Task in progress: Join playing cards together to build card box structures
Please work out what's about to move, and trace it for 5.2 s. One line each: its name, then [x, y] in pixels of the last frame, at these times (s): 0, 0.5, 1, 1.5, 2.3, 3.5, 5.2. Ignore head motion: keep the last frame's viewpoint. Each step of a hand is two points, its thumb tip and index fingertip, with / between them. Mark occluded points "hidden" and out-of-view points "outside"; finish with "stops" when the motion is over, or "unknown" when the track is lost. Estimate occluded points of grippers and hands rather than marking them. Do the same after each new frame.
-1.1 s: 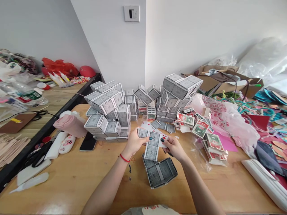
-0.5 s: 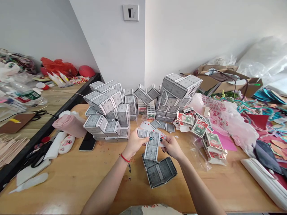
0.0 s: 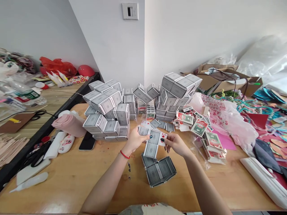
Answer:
flat piece of joined playing cards: [152, 142] [152, 142] [152, 142] [152, 142] [152, 142] [141, 147] [144, 134]
left hand: [151, 137]/[147, 130] [152, 138]/[147, 131] [151, 138]/[146, 132] [151, 137]/[146, 132] [150, 137]/[145, 133] [138, 123]/[140, 125] unknown
right hand: [163, 140]/[164, 142] [161, 140]/[161, 141] [161, 140]/[159, 139] [160, 140]/[159, 140] [160, 139]/[160, 140] [148, 150]/[150, 158] [151, 143]/[150, 150]

